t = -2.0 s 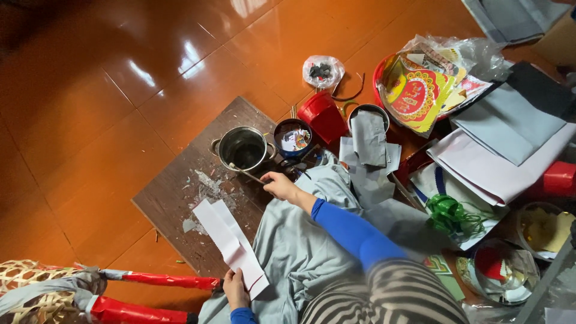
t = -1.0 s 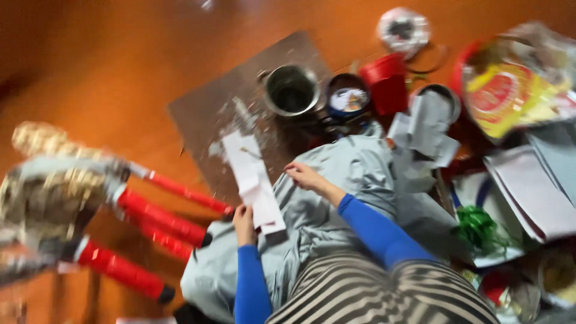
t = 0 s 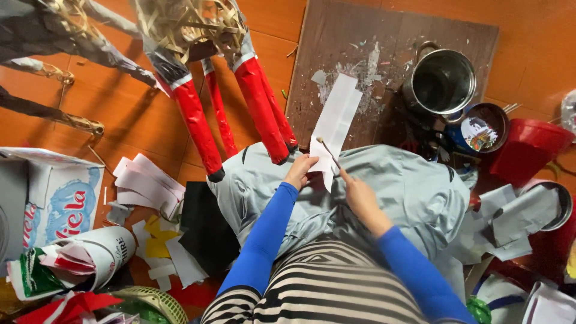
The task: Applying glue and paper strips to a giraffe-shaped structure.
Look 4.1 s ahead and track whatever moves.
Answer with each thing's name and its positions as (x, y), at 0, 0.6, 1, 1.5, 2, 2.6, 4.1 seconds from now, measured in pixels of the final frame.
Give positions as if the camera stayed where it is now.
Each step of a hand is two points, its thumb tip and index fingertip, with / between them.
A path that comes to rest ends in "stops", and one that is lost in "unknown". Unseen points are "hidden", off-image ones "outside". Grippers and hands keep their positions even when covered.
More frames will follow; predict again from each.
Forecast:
wooden glue brush: (330, 154) (336, 114) (376, 100) (428, 82) (391, 121) (350, 163) (456, 91)
red paper strip with white back: (337, 126) (329, 126) (326, 133) (331, 129) (332, 140) (332, 131) (354, 125)
red paper strip with white back: (329, 123) (316, 135) (312, 148) (314, 145) (314, 157) (315, 147) (306, 154)
left hand: (319, 157)/(322, 156) (311, 153)/(313, 152) (311, 158)/(314, 155) (316, 159)/(320, 155) (320, 153)/(319, 150) (323, 135)/(328, 135) (341, 140)/(341, 111)
right hand: (351, 182)/(343, 166) (350, 151)/(347, 132) (398, 135)/(404, 123) (431, 113)/(431, 105) (391, 167)/(388, 154) (373, 195)/(369, 183) (355, 152)/(356, 143)

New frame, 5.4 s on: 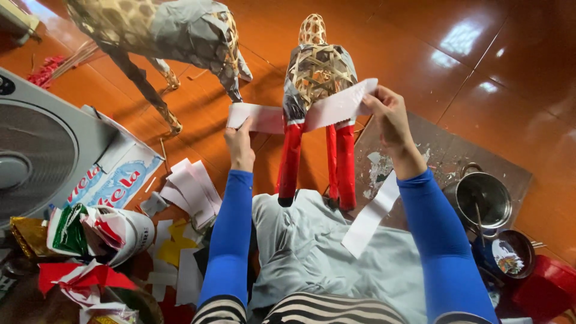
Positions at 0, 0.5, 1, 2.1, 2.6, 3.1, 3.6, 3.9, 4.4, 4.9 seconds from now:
red paper strip with white back: (315, 113) (329, 102) (336, 107) (299, 91) (295, 101) (294, 105) (295, 106) (296, 106) (296, 108) (289, 107)
woven bamboo giraffe with red legs: (320, 79) (320, 79) (320, 79) (332, 68) (324, 78) (323, 81) (324, 81) (326, 79) (325, 83) (319, 83)
left hand: (249, 117)/(245, 108) (306, 98)/(302, 97) (315, 98)/(320, 92) (284, 83)/(285, 81) (283, 77)/(287, 77) (275, 76)/(281, 74) (285, 78)/(290, 67) (288, 74)/(293, 64) (288, 69)/(293, 68) (258, 93)/(264, 81)
right hand: (365, 95)/(358, 95) (374, 91)/(368, 84) (372, 104)/(367, 105) (315, 95)/(317, 79) (315, 94)/(305, 98) (314, 98)/(303, 100) (314, 99)/(303, 102) (315, 98)/(304, 98) (313, 101)/(303, 100) (315, 101)/(301, 93)

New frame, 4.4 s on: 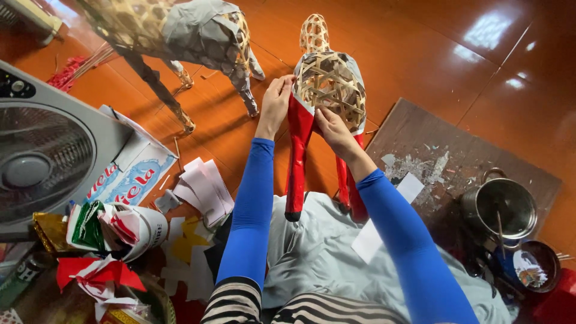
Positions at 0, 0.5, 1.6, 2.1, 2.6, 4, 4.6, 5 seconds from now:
wooden glue brush: (500, 229) (500, 229) (493, 211) (411, 211) (392, 209) (391, 186) (480, 200) (485, 222)
red paper strip with white back: (301, 115) (292, 116) (277, 108) stops
red paper strip with white back: (372, 236) (372, 236) (420, 206) (404, 197) (394, 195) (397, 200) (394, 201) (390, 202)
woven bamboo giraffe with red legs: (329, 90) (321, 91) (304, 91) stops
left hand: (288, 79)/(295, 77) (259, 105)/(267, 91) (356, 231)/(350, 225) (354, 231)/(356, 226) (352, 237)/(355, 240) (347, 241)/(356, 245) (355, 235)/(363, 237) (385, 215)/(388, 209)
right hand: (316, 110)/(306, 109) (315, 113)/(302, 103) (480, 239)/(483, 230) (415, 239)/(412, 230) (393, 253)/(395, 231) (390, 217)/(387, 203) (460, 220)/(456, 216) (422, 228)/(405, 222)

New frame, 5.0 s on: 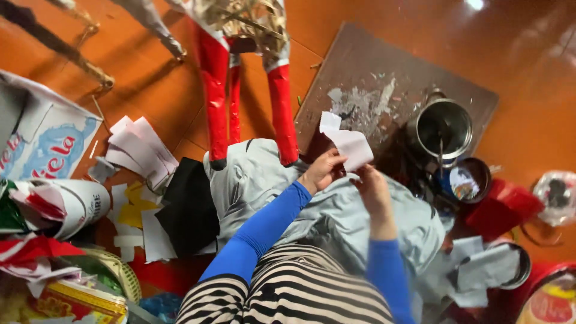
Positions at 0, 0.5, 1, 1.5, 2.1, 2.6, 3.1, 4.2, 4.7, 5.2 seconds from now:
red paper strip with white back: (212, 50) (212, 50) (252, 49) (273, 45) stops
red paper strip with white back: (347, 145) (366, 146) (365, 134) (348, 111) (296, 74) (299, 65) (296, 69) (340, 70) (333, 77) (331, 83)
woven bamboo giraffe with red legs: (241, 22) (241, 22) (299, 20) (318, 18) (318, 18) (318, 18) (318, 18) (319, 21) stops
left hand: (345, 155)/(348, 149) (270, 115)/(285, 108) (311, 168)/(308, 135) (301, 110)/(332, 120) (307, 78)/(321, 90) (294, 76)/(310, 72) (294, 77)/(305, 66) (333, 102)/(346, 64) (334, 109)/(343, 67) (328, 110)/(335, 65)
right hand: (380, 164)/(364, 160) (388, 158)/(387, 149) (378, 142)/(376, 132) (355, 118)/(350, 105) (331, 74)/(328, 76) (312, 87)/(301, 77) (305, 90)/(317, 87) (350, 71)/(347, 71) (341, 63)/(338, 67) (345, 56)/(353, 43)

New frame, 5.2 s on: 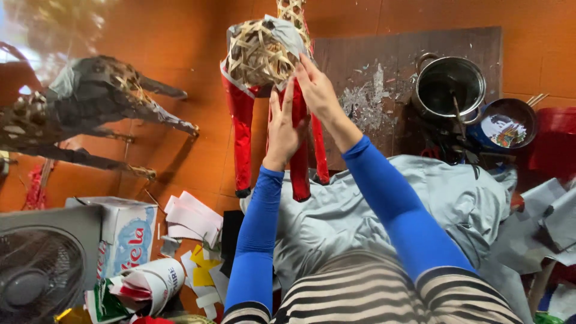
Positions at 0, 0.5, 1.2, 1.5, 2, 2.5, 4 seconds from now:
red paper strip with white back: (237, 95) (237, 95) (235, 103) (232, 102) (236, 102) (199, 103) hidden
red paper strip with white back: (298, 95) (295, 108) (285, 95) (280, 93) (285, 93) (255, 77) hidden
woven bamboo giraffe with red legs: (265, 56) (270, 62) (255, 64) (249, 64) (255, 70) (220, 53) (220, 63)
left hand: (307, 119)/(288, 81) (320, 146)/(287, 124) (250, 178)/(248, 154) (256, 175)/(249, 153) (259, 178)/(251, 154) (278, 184)/(290, 183) (191, 251)/(193, 251)
right hand: (298, 68)/(303, 53) (287, 86)/(300, 41) (290, 140)/(301, 96) (294, 160)/(305, 122) (297, 165)/(299, 131) (326, 168)/(332, 140) (372, 164)/(369, 161)

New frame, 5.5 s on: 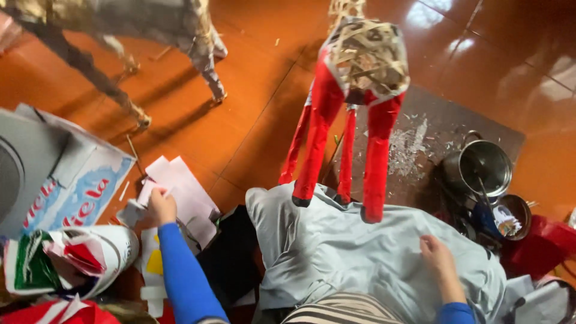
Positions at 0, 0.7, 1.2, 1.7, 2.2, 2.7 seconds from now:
short folded pinkish-white paper: (158, 187) (369, 238) (393, 240) (404, 237) (386, 239) (394, 230)
left hand: (168, 193)/(166, 190) (392, 272)/(398, 268) (420, 230)/(426, 218) (414, 221)/(408, 211) (383, 228)/(383, 217) (395, 225)/(389, 202)
right hand: (420, 240)/(421, 237) (361, 271)/(352, 256) (382, 266)/(370, 257) (430, 212)/(428, 207) (451, 225)/(456, 204) (466, 308)/(429, 264)

